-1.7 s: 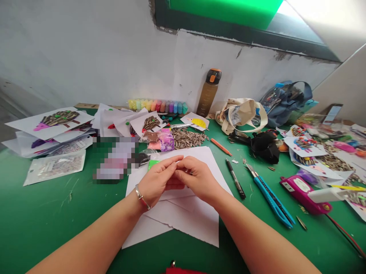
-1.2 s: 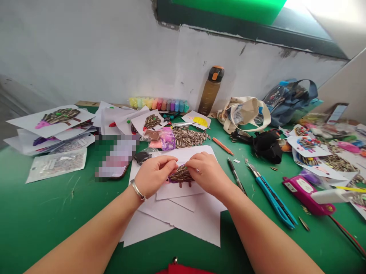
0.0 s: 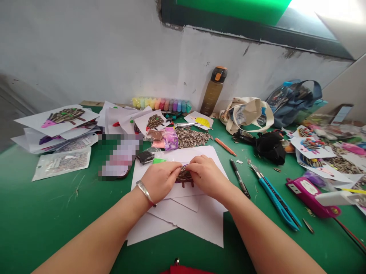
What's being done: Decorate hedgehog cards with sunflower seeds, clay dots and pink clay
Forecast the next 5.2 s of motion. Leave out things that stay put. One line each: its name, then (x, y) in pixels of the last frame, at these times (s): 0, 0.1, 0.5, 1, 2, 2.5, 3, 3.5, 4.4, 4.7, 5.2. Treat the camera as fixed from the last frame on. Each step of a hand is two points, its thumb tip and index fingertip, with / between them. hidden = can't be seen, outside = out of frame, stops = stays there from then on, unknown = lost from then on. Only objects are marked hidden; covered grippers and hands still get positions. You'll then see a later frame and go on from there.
hedgehog card with seeds and green dots: (184, 177) (184, 177) (184, 177) (184, 177) (185, 176) (190, 171) (190, 178) stops
small bag of green clay: (160, 161) (160, 161) (160, 161) (160, 161) (169, 166) (166, 164) (169, 160) (180, 166) (180, 167) (180, 168) (177, 170)
left hand: (179, 168)/(183, 170) (179, 168)/(183, 171) (179, 167)/(183, 171) (178, 166)/(183, 166) (167, 158)/(171, 156) (170, 167)/(170, 154) (173, 163)/(176, 147) (187, 174)/(186, 148) (187, 171)/(186, 163) (186, 164)/(186, 162) (188, 166)/(184, 163)
right hand: (193, 170)/(185, 175) (194, 169)/(184, 174) (197, 169)/(186, 174) (198, 169)/(183, 171) (201, 163)/(196, 166) (207, 159)/(202, 162) (200, 158)/(195, 155) (190, 164)/(193, 168) (194, 165)/(185, 165) (193, 166)/(191, 167) (186, 171)/(180, 172)

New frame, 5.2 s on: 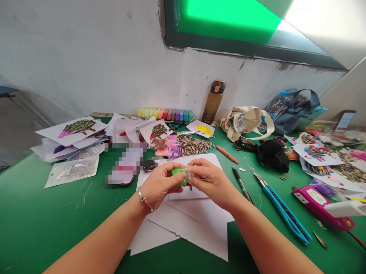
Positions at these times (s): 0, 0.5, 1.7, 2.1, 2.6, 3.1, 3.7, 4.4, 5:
small bag of green clay: (180, 177) (180, 180) (179, 174) (180, 173) (170, 166) (168, 164) stops
left hand: (190, 174)/(187, 170) (191, 175)/(187, 174) (188, 170)/(185, 165) (187, 169)/(183, 164) (171, 156)/(172, 157) (166, 152)/(169, 153) (165, 152)/(168, 153) (165, 154)/(168, 154) (169, 155)/(168, 155)
right hand: (189, 178)/(183, 179) (188, 183)/(184, 183) (187, 178)/(183, 178) (191, 175)/(194, 178) (206, 158)/(208, 157) (212, 152)/(207, 158) (205, 162)/(204, 162) (212, 159)/(208, 154) (204, 164)/(202, 161)

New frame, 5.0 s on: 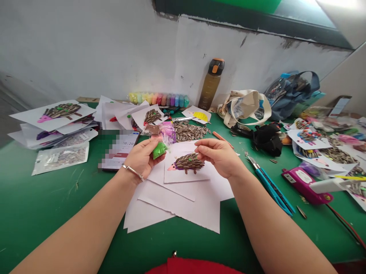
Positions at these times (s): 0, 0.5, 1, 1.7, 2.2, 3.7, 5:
small bag of green clay: (160, 149) (161, 149) (160, 150) (163, 149) (163, 148) (168, 161) (169, 160)
left hand: (162, 139)/(161, 140) (162, 139)/(161, 140) (164, 139)/(163, 140) (166, 142)/(162, 139) (168, 148)/(164, 139) (173, 161)/(176, 154) (173, 161)/(176, 154)
right hand: (198, 147)/(196, 145) (198, 148)/(194, 148) (198, 147)/(193, 146) (193, 151)/(191, 153) (190, 155)/(185, 159) (189, 162)/(179, 165) (187, 161)/(176, 163)

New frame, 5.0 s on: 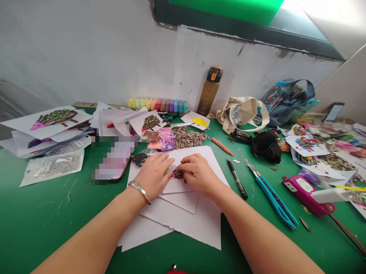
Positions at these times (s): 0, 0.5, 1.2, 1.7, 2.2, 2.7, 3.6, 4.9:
hedgehog card with seeds and green dots: (180, 175) (186, 172) (189, 169) (199, 156) (184, 165) (181, 169) (174, 160) (171, 158)
small bag of green clay: (168, 169) hidden hidden (158, 161) hidden hidden hidden hidden
tiny green clay ball: hidden (179, 171) (182, 167) (192, 151) (174, 161) (173, 164) (165, 155) (162, 154)
left hand: (172, 170)/(176, 162) (169, 167)/(172, 156) (167, 166)/(171, 153) (170, 158)/(167, 145) (177, 160)/(172, 158) (177, 161)/(171, 159) (162, 151)/(169, 149) (156, 148)/(168, 148)
right hand: (186, 170)/(175, 172) (207, 158)/(198, 157) (207, 159)/(202, 160) (215, 148)/(217, 147) (201, 151)/(201, 150) (191, 158)/(191, 155) (192, 157)/(188, 149) (190, 156)/(183, 157)

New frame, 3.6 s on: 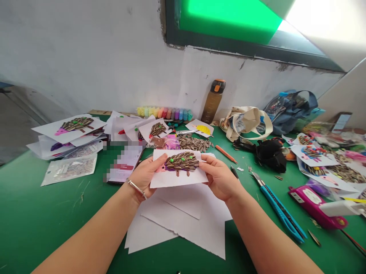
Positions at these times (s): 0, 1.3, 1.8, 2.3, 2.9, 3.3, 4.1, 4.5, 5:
hedgehog card with seeds and green dots: (180, 165) (177, 163) (122, 138) (67, 112) (75, 117) (81, 120) stops
small bag of green clay: hidden hidden (169, 178) (169, 178) (169, 178) (169, 178) (184, 176) (158, 153) (160, 157)
right hand: (197, 163)/(193, 155) (196, 162)/(189, 163) (200, 158)/(193, 164) (200, 157)/(193, 164) (200, 157)/(193, 164) (199, 158)/(192, 165) (193, 174)/(187, 163) (199, 174)/(196, 161) (197, 178)/(190, 177)

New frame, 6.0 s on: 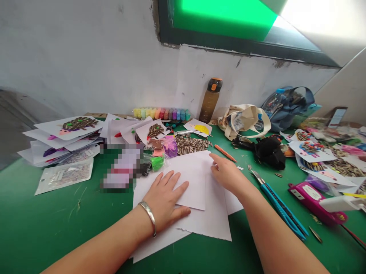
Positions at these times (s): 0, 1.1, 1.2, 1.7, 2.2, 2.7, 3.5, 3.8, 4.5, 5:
white paper sheet with torn edge: (205, 212) (199, 218) (199, 218) (199, 218) (199, 217) (197, 206) (190, 212) stops
large white paper sheet: (162, 237) (168, 237) (180, 233) stops
left hand: (188, 211)/(188, 184) (187, 209)/(187, 186) (186, 209)/(187, 187) (186, 207)/(186, 188) (184, 204)/(185, 191) (181, 200)/(188, 199) (177, 191)/(177, 180) (175, 185)/(174, 176) (186, 210)/(187, 191) (186, 208)/(189, 192)
right hand: (215, 167)/(209, 157) (212, 172)/(207, 162) (213, 171)/(209, 162) (218, 171)/(212, 162) (214, 190)/(212, 185) (204, 169)/(201, 169) (195, 189)/(189, 184) (196, 189)/(190, 186) (198, 198)/(191, 193) (227, 174)/(224, 173)

